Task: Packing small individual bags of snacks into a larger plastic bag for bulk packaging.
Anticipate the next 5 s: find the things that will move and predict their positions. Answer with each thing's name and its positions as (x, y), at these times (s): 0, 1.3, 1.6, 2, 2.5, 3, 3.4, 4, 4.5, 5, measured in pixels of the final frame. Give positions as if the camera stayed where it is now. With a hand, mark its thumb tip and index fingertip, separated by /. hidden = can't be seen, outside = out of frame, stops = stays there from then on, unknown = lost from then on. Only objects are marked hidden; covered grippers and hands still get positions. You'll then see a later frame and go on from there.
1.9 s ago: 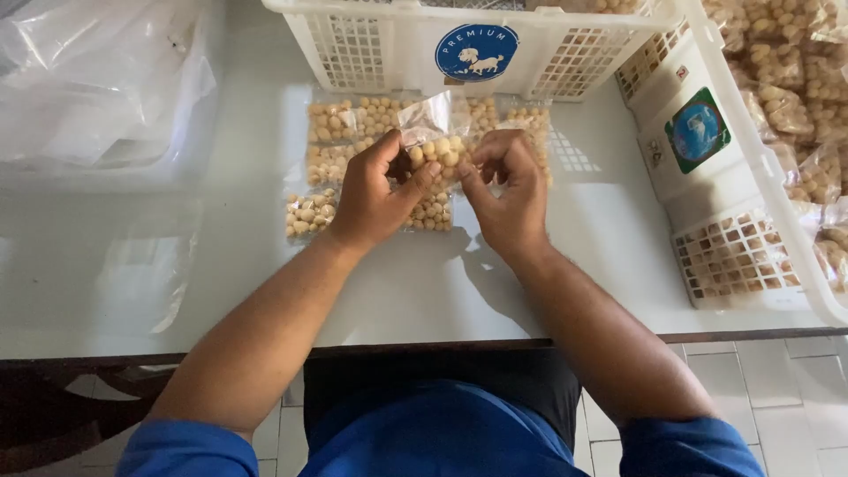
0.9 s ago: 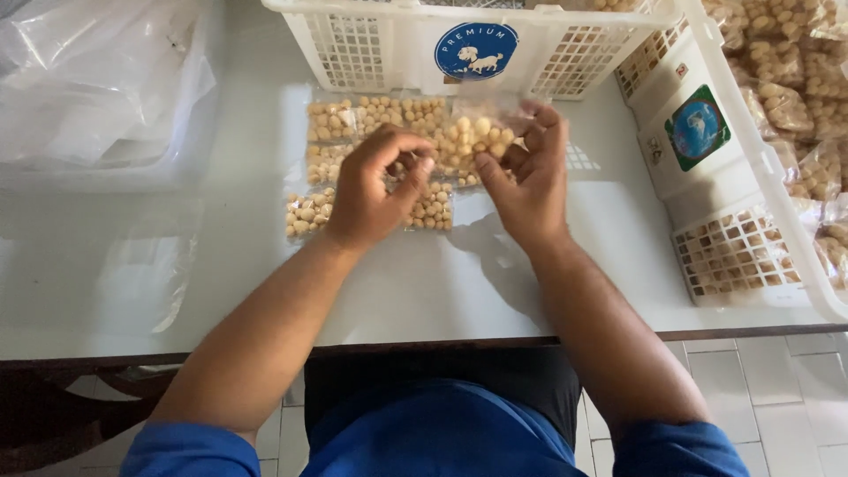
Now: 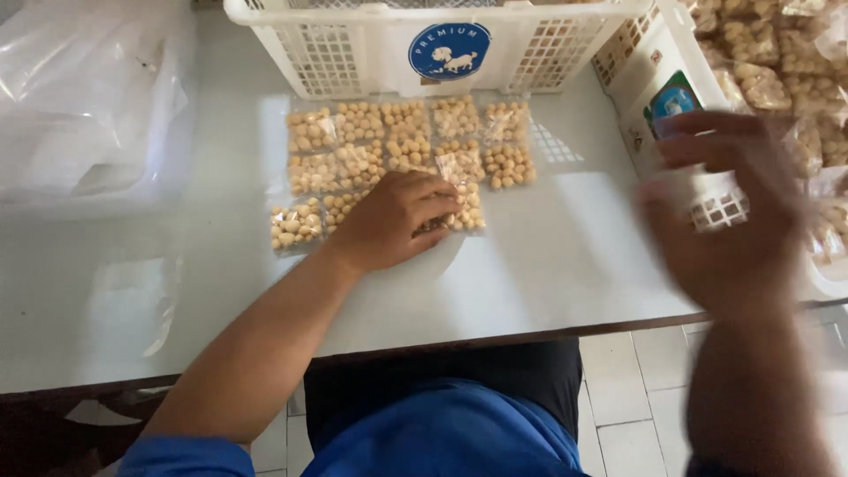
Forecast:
small clear bag of round snacks: hidden hidden hidden (460, 159) (426, 155) (434, 155) (422, 157) (403, 151) (432, 159) (441, 154)
left hand: (448, 232)/(461, 207) (416, 224)/(418, 172) (423, 218)/(426, 178) (452, 224)/(447, 178) (428, 186)/(418, 176) (431, 188)/(422, 182) (427, 182)/(419, 166) (413, 168)/(405, 162) (425, 185)/(426, 165) (432, 186)/(420, 162)

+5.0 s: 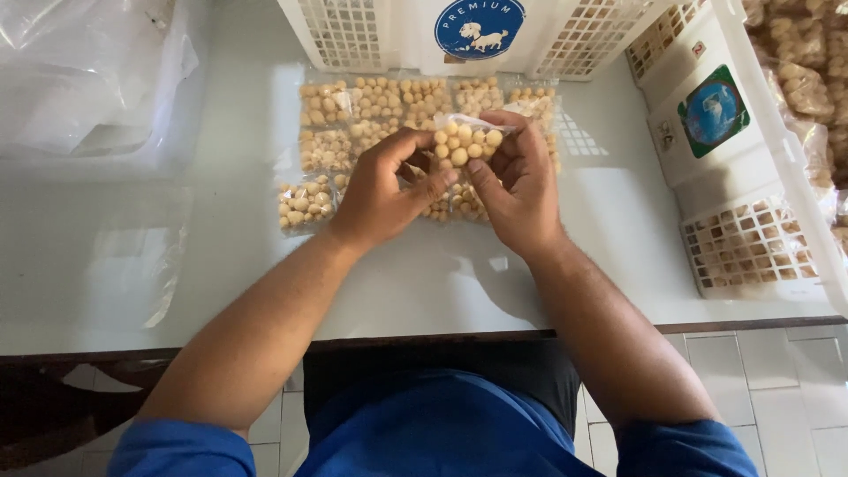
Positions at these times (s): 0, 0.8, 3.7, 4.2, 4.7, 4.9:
small clear bag of round snacks: (466, 140) (489, 135) (538, 194) stops
small clear bag of round snacks: hidden hidden hidden hidden (661, 51) (481, 128)
left hand: (455, 173)/(443, 147) (446, 164)/(441, 143) (469, 213)/(473, 196) (470, 214)/(473, 197) (468, 211)/(476, 165) (452, 185)/(451, 119)
right hand: (473, 164)/(486, 118) (486, 151)/(520, 109) unknown

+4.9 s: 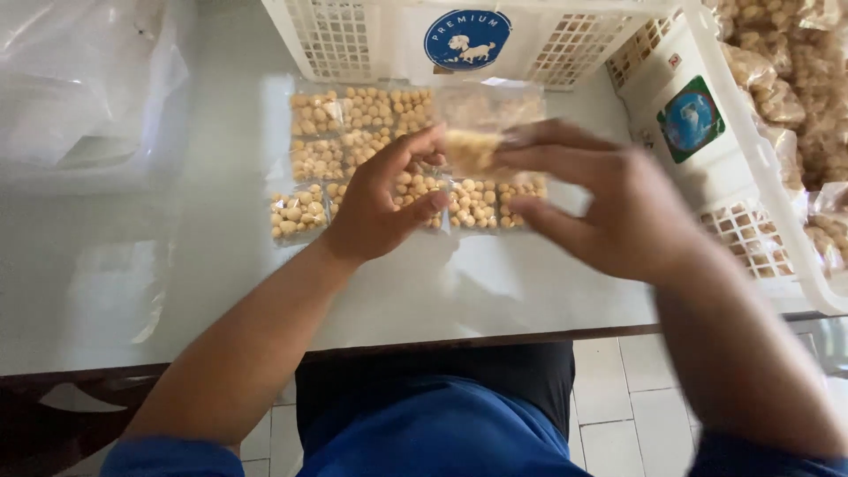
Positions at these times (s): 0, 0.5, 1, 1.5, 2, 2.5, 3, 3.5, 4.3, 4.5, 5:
small clear bag of round snacks: (474, 139) (417, 115) (454, 130) (443, 128) (450, 116) (425, 155) (328, 252) (336, 252) (338, 251) (339, 253) (322, 272)
small clear bag of round snacks: hidden hidden hidden hidden hidden hidden hidden hidden hidden (789, 18) (544, 124)
left hand: (446, 194)/(442, 129) (418, 151)/(422, 150) (431, 158)/(416, 126) (432, 165)/(418, 161) (435, 170)/(444, 150) (407, 163)/(393, 111) (318, 248)/(317, 230) (322, 239)/(321, 218) (356, 238)/(353, 217) (357, 238)/(356, 216) (414, 203)/(401, 144)
right hand: (507, 209)/(495, 162) (419, 167)/(424, 126) (450, 155)/(470, 111) (452, 145)/(484, 116) (442, 151)/(450, 146) (439, 170)/(442, 148) (495, 182)/(490, 165) (788, 30)/(783, 28) (715, 89)/(728, 63) (821, 29)/(798, 38) (562, 126)/(576, 87)

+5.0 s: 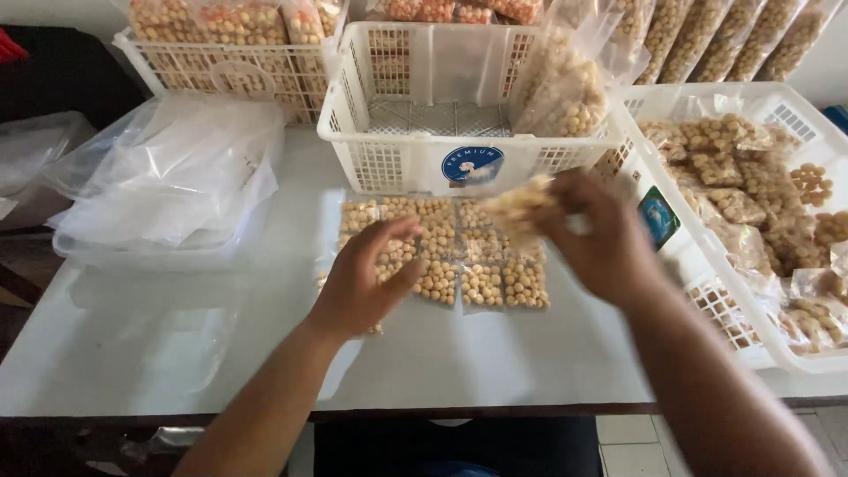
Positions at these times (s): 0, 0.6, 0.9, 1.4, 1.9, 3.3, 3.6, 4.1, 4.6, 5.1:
small clear bag of round snacks: (519, 209) (424, 202) (432, 213) (440, 218) (428, 221) (386, 309) (391, 313) stops
left hand: (427, 264)/(420, 225) (431, 220)/(423, 220) (434, 228)/(440, 215) (411, 215)/(426, 222) (422, 224)/(431, 219) (343, 285)/(327, 257) (341, 265)/(322, 245) (390, 256)/(387, 242) (389, 255)/(390, 234) (399, 248)/(399, 235)
right hand: (536, 213)/(544, 186) (431, 245)/(436, 225) (435, 240)/(442, 232) (458, 237)/(468, 228) (435, 249)/(440, 222) (386, 317)/(398, 317) (427, 283)/(424, 267) (714, 183)/(713, 186) (709, 211)/(741, 182) (758, 136)/(739, 125)

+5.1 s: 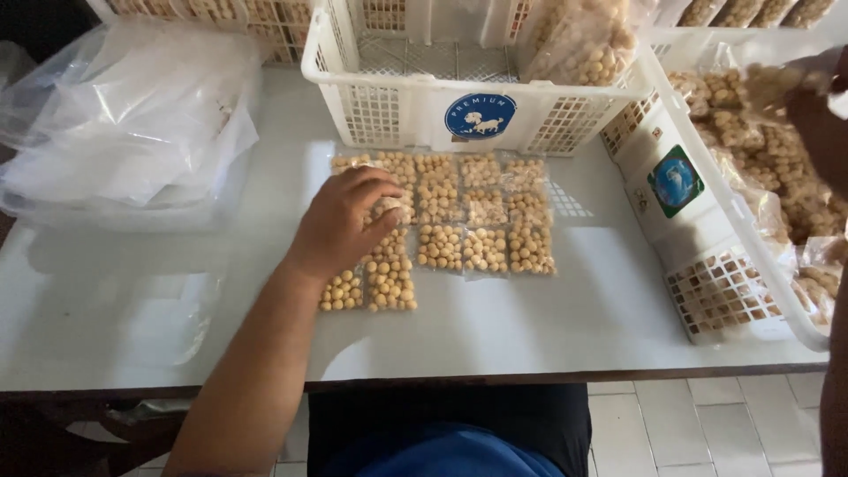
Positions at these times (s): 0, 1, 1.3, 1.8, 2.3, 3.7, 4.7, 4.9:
small clear bag of round snacks: (778, 86) (474, 191) (460, 211) (455, 267) stops
small clear bag of round snacks: hidden hidden hidden hidden hidden hidden (523, 187) (479, 202)
left hand: (400, 211)/(400, 196) (465, 230)/(467, 214) (452, 227)/(449, 193) (443, 224)/(439, 192) (381, 276)/(516, 313) (437, 225)/(437, 194) (460, 242)/(456, 183) (459, 238)/(459, 183)
right hand: (796, 89)/(774, 76) (465, 220)/(479, 221) (445, 229)/(456, 215) (455, 260)/(467, 225) (577, 395)/(439, 273) (736, 158)/(712, 135) (552, 191)/(551, 176) (502, 204)/(500, 201)

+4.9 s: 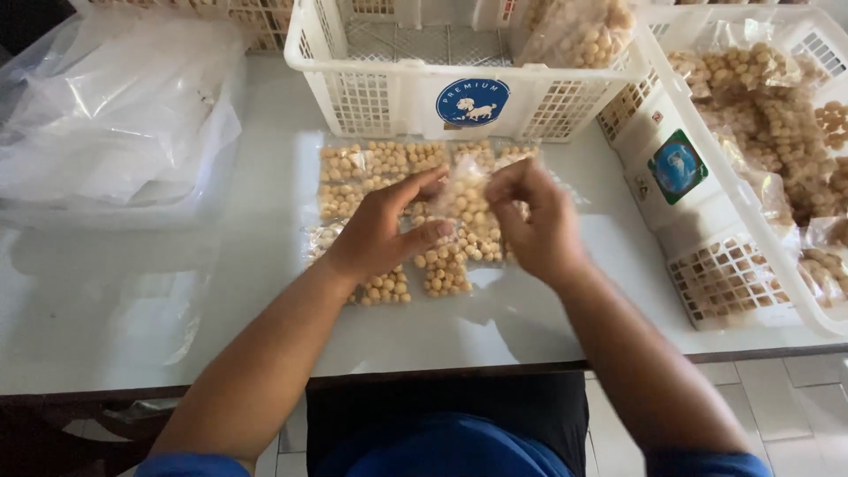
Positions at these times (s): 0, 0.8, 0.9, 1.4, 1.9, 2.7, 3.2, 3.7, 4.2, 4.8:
small clear bag of round snacks: (468, 193) (508, 177) (519, 180) (514, 197) (490, 266) (483, 267) stops
left hand: (448, 230)/(447, 173) (436, 206)/(434, 166) (436, 203)/(433, 164) (431, 197)/(430, 167) (432, 202)/(435, 170) (431, 206)/(432, 173) (427, 207)/(428, 173) (426, 209)/(426, 176) (424, 206)/(429, 179) (426, 206)/(433, 182)
right hand: (492, 194)/(489, 191) (513, 190)/(527, 159) (536, 188)/(539, 168) (501, 202)/(507, 191) (494, 259)/(514, 269) (725, 146)/(736, 132) (781, 179)/(791, 151) (791, 183)/(824, 190) unknown

